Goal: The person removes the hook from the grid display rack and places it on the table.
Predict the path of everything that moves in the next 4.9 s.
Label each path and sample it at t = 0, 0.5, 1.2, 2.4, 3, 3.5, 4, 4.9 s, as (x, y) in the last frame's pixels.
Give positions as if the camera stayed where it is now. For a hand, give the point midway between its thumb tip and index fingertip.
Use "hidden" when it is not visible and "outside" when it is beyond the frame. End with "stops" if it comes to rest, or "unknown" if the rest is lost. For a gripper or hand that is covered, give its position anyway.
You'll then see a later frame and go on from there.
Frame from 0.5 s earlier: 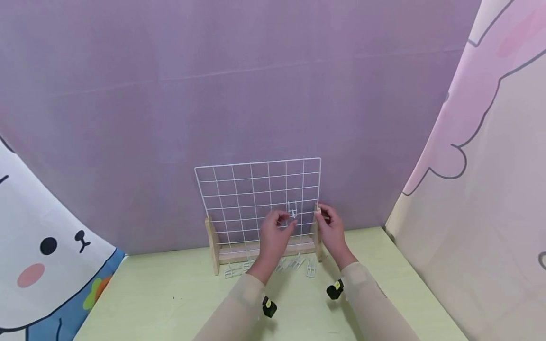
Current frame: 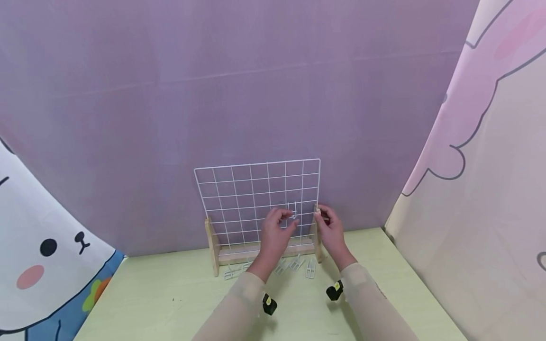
white wire hook: (292, 210) (292, 210) (292, 211) (290, 210) (292, 206) (293, 208) (291, 213) (290, 226)
left hand: (294, 218) (295, 219) (295, 219) (293, 218) (292, 214) (291, 216) (288, 220) (285, 230)

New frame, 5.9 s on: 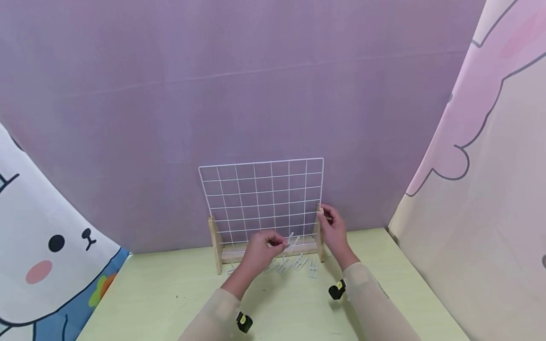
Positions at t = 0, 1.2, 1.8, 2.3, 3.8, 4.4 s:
white wire hook: (292, 242) (293, 257) (294, 264) (295, 269) (296, 276) (295, 276)
left hand: (286, 246) (286, 256) (287, 262) (290, 267) (291, 270) (293, 271)

